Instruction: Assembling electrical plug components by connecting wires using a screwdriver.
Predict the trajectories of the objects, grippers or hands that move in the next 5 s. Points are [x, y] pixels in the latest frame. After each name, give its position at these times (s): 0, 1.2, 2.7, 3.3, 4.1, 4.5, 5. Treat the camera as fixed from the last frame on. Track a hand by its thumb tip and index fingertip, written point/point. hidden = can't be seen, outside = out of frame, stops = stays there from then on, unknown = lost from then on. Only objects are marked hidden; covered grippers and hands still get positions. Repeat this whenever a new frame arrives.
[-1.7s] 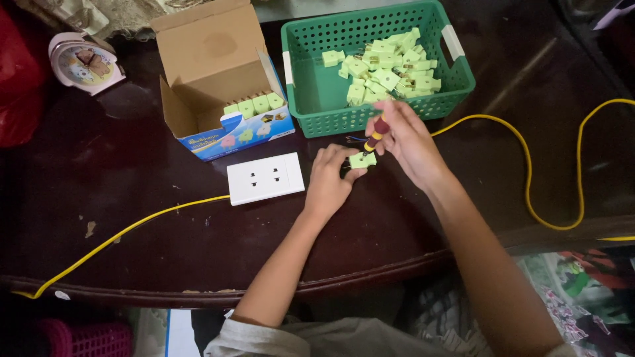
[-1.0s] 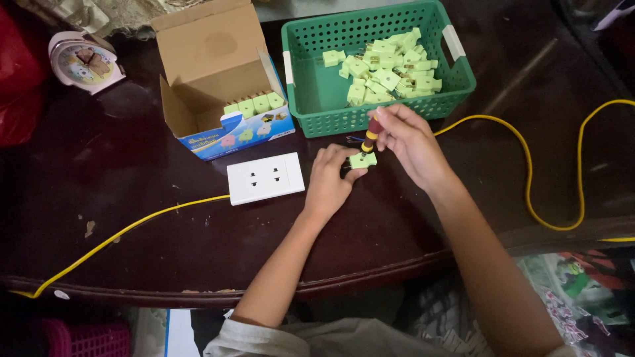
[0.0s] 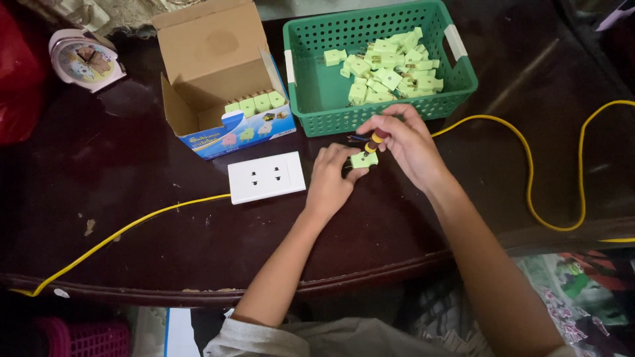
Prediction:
red and yellow screwdriver: [375, 141] [371, 130] [374, 129] [373, 132] [376, 129] [387, 119] [376, 129]
light green plug base half: [364, 161] [364, 161] [363, 161] [363, 161] [362, 157] [362, 156] [366, 174]
light green plug cover half: [364, 159] [364, 159] [363, 159] [363, 159] [362, 155] [362, 154] [366, 172]
left hand: [366, 170]/[358, 153] [366, 171]/[359, 154] [363, 172]/[359, 153] [363, 172]/[359, 153] [364, 166]/[357, 149] [365, 165]/[357, 150] [367, 186]/[361, 168]
right hand: [377, 117]/[385, 111] [383, 106]/[367, 104] [387, 103]/[369, 102] [370, 119]/[365, 114] [373, 118]/[372, 109] [395, 100]/[394, 93] [377, 112]/[378, 108]

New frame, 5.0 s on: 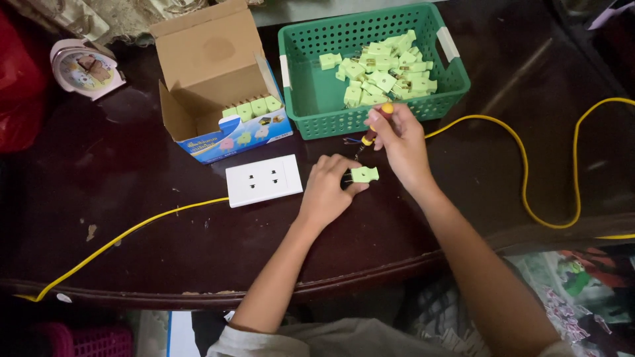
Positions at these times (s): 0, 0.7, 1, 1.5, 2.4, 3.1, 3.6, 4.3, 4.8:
red and yellow screwdriver: [373, 131] [375, 128] [375, 129] [374, 129] [386, 121] [390, 122] [379, 134] [364, 147] [363, 149]
light green plug cover half: [364, 174] [362, 163] [360, 156] [367, 186] stops
left hand: [366, 187]/[359, 169] [364, 174]/[357, 158] [360, 167]/[357, 151] [365, 179]/[358, 176] [371, 174]/[359, 156] [346, 162]/[345, 164] [338, 149]/[335, 143] [331, 145]/[330, 134] [332, 145]/[332, 136]
right hand: [373, 113]/[374, 110] [377, 110]/[378, 109] [377, 110]/[377, 109] [377, 110]/[377, 109] [392, 101]/[390, 103] [398, 98]/[395, 103] [377, 138]/[382, 121] [359, 153]/[356, 154] [363, 149]/[356, 155]

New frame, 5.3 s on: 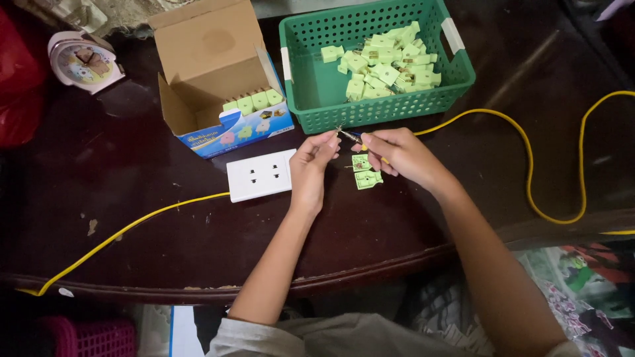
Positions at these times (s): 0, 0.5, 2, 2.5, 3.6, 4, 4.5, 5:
left hand: [335, 141]/[334, 132] [336, 145]/[336, 136] [340, 145]/[340, 139] stops
right hand: [364, 137]/[369, 163] [365, 150]/[363, 153] [363, 150]/[369, 137] [361, 153]/[372, 134] [362, 152]/[369, 142] [364, 157]/[372, 140] [364, 146]/[368, 141] [364, 156]/[370, 141]

